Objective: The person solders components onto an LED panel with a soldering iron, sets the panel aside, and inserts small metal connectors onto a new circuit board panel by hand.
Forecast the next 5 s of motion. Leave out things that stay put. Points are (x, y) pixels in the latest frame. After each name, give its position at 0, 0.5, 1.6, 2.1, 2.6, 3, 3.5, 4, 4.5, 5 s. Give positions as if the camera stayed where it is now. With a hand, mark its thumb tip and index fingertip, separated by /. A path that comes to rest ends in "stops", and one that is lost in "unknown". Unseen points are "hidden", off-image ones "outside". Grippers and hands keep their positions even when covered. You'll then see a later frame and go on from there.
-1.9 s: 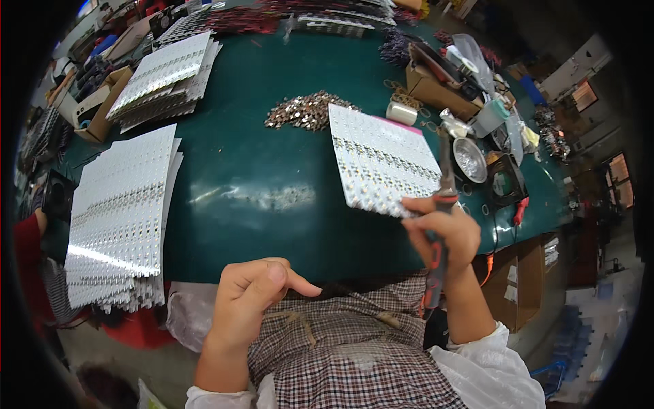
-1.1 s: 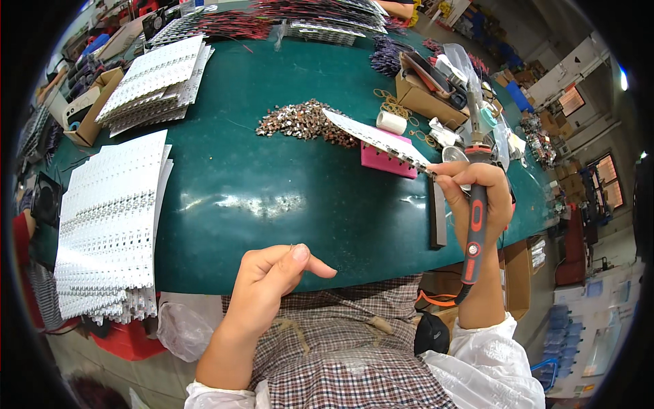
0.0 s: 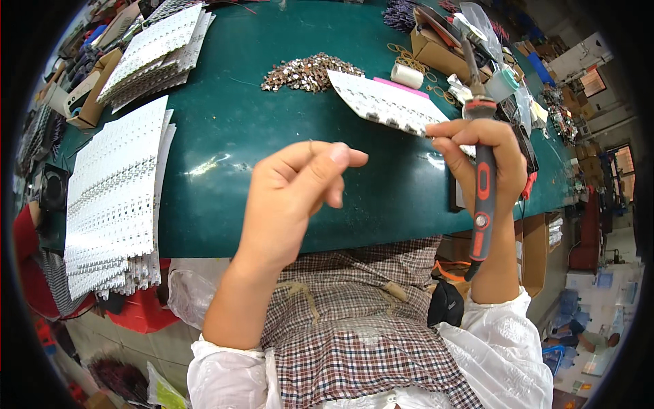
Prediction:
soldering iron: (482, 153) (428, 202) (526, 209) (496, 193) (484, 183) (488, 178) stops
white LED panel with connectors: (393, 105) (376, 132) (156, 53) stops
pink-backed circuit board panel: (114, 186) (114, 186) (114, 186) (114, 186) (122, 187) (64, 157) (363, 127) (365, 174) stops
thin solder wire: hidden hidden hidden hidden hidden hidden hidden (254, 194) (258, 195) (260, 182)
left hand: (337, 143)/(356, 157) (359, 190)/(366, 181) (102, 95)/(100, 87) (107, 105)/(96, 135) (166, 265)/(150, 242) unknown
right hand: (433, 141)/(457, 138) (386, 216)/(403, 207) (522, 189)/(528, 178) (490, 188)/(495, 180) (499, 182)/(489, 161) (519, 178)/(519, 157) (455, 146)/(460, 106) (430, 156)/(440, 140) (340, 101)/(342, 97) (334, 90)/(339, 87)

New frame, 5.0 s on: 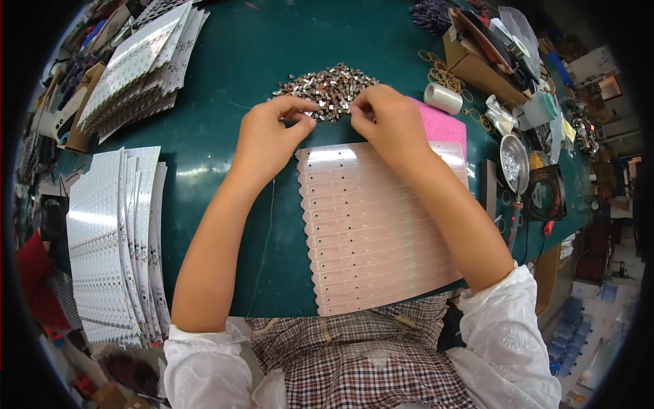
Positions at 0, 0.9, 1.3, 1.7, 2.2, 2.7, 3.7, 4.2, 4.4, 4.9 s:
thin solder wire: (269, 230) (269, 255) (269, 260) (266, 269) (267, 255) (262, 246) (269, 247) (269, 259) stops
small metal connector: (313, 116) hidden hidden hidden (341, 149) stops
small metal connector: hidden (374, 158) (377, 149) (374, 151) (343, 154) stops
small metal connector: hidden hidden hidden hidden hidden hidden hidden (352, 105) (371, 109) (383, 124)
left hand: (313, 120)/(312, 115) (335, 141)/(334, 134) (336, 141)/(334, 137) (337, 145)/(336, 139) (330, 143)/(330, 135) (305, 119)/(306, 112) (330, 153)/(325, 153) (340, 160)/(333, 155) stops
right hand: (357, 115)/(362, 111) (380, 163)/(377, 158) (383, 151)/(377, 150) (382, 152)/(376, 147) (350, 152)/(352, 149) (349, 152)/(352, 151) (339, 118)/(342, 113) (360, 105)/(360, 99) (376, 109)/(371, 108) (393, 126)/(385, 116)

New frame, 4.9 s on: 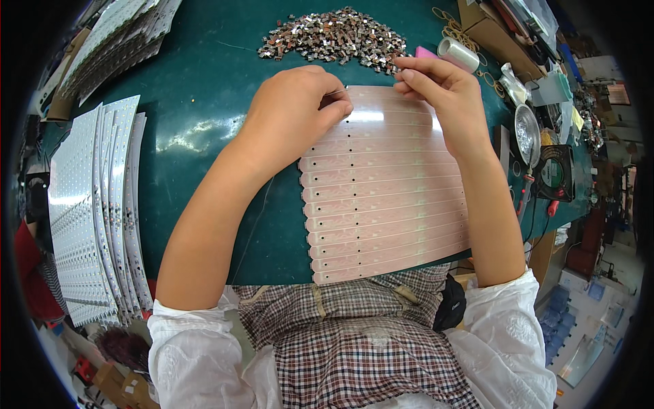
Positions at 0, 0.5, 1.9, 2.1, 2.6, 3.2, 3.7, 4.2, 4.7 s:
thin solder wire: (257, 220) (249, 241) (250, 205) (253, 208) (252, 195) (262, 232) (258, 243) (249, 225) (240, 209)
small metal connector: (395, 67) (401, 77) (347, 122) (347, 123) (345, 127) (350, 128) stops
small metal connector: hidden hidden hidden hidden (308, 54) (350, 134) (351, 137) (351, 140) (351, 143)
small metal connector: hidden hidden hidden hidden hidden hidden (378, 53) (377, 83) (375, 121)
left hand: (344, 106)/(336, 100) (344, 112)/(335, 108) (317, 67)/(316, 61) (317, 62)/(315, 57) (301, 54)/(296, 53) (341, 132)/(333, 128) (342, 135)/(335, 129) (342, 138)/(336, 136) (304, 68)/(299, 63)
right hand: (407, 70)/(397, 61) (410, 82)/(397, 69) (363, 121)/(361, 118) (362, 122)/(360, 119) (355, 128)/(358, 122) (368, 62)/(372, 59) (378, 58)/(382, 52) (396, 89)/(390, 77) (387, 126)/(380, 117)

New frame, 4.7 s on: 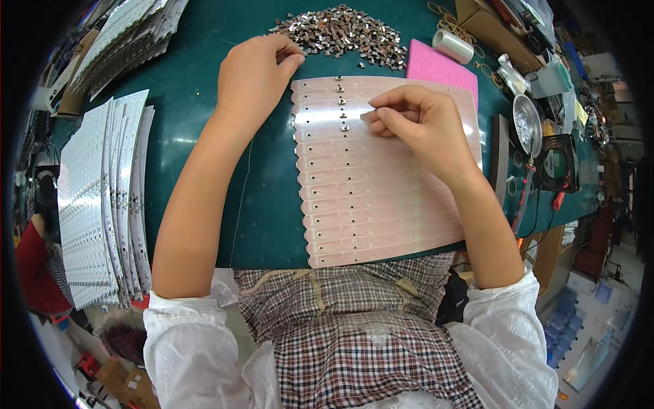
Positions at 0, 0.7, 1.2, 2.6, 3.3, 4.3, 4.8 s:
thin solder wire: (243, 194) (249, 189) (239, 207) hidden (243, 193) (239, 196) hidden
small metal connector: (371, 108) (349, 137) (348, 139) hidden (349, 142) stops
small metal connector: hidden hidden (299, 98) (354, 151) (351, 156) stops
small metal connector: hidden hidden hidden (386, 81) (351, 165) (352, 170) (352, 170)
left hand: (304, 62)/(300, 57) (295, 53)/(289, 51) (298, 99)/(293, 96) (338, 154)/(332, 147) (305, 41)/(295, 39) (280, 82)/(271, 79) (278, 138)/(275, 133)
right hand: (383, 113)/(377, 106) (359, 138)/(359, 134) (356, 141)/(357, 135) (393, 88)/(388, 77) (364, 167)/(364, 163) (391, 71)/(392, 67) (383, 54)/(389, 52)

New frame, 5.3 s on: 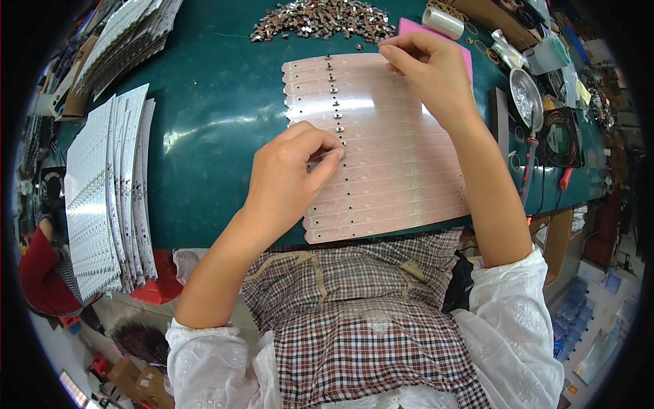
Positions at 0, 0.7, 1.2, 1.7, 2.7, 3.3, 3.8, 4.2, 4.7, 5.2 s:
small metal connector: (380, 46) (400, 87) (347, 167) (345, 167) stops
small metal connector: hidden hidden hidden hidden hidden hidden (392, 61) (381, 138) (383, 153) (379, 159)
left hand: (334, 155)/(332, 149) (337, 159)/(336, 153) (334, 158)/(336, 148) (285, 111)/(283, 106) (345, 43)/(336, 40) (334, 185)/(330, 179) (339, 182)/(336, 175) (337, 186)/(337, 178) stops
right hand: (383, 50)/(384, 50) (407, 86)/(401, 80) (358, 167)/(359, 163) (354, 167)/(356, 163) (384, 102)/(382, 96) (381, 39)/(386, 37) (400, 67)/(394, 55) (388, 142)/(388, 135) (385, 157)/(387, 148) (383, 162)/(384, 156)

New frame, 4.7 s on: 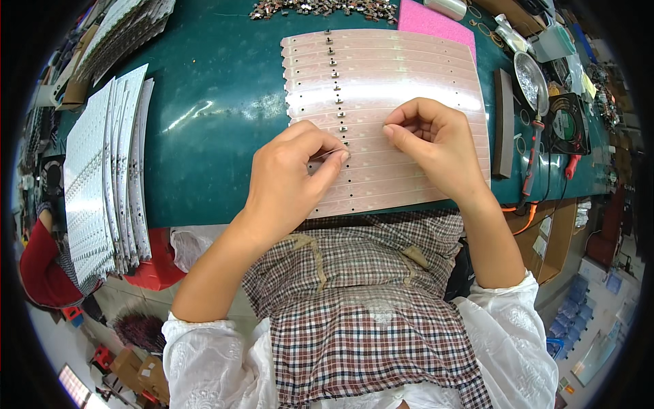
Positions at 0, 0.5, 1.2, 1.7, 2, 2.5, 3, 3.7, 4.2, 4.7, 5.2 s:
thin solder wire: hidden hidden hidden (232, 197) (242, 162) hidden hidden hidden hidden hidden hidden
small metal connector: (384, 126) (381, 132) (349, 167) (348, 169) stops
small metal connector: hidden hidden hidden hidden hidden hidden hidden (398, 69) (404, 124) (352, 193) (353, 192)
left hand: (340, 157)/(338, 151) (340, 161)/(340, 154) (295, 128)/(294, 121) (280, 83)/(276, 77) (311, 22)/(303, 19) (323, 16)/(312, 13) (323, 133)/(316, 124) (338, 184)/(333, 176) (344, 187)/(342, 179) (338, 186)/(336, 175) (306, 204)/(307, 191)
right hand: (387, 131)/(389, 122) (385, 136)/(386, 131) (359, 168)/(363, 164) (358, 174)/(363, 170) (357, 177)/(362, 171) (385, 40)/(388, 38) (357, 6)/(367, 5) (407, 74)/(398, 64) (413, 131)/(406, 119) (363, 197)/(366, 192) (361, 194)/(365, 192)

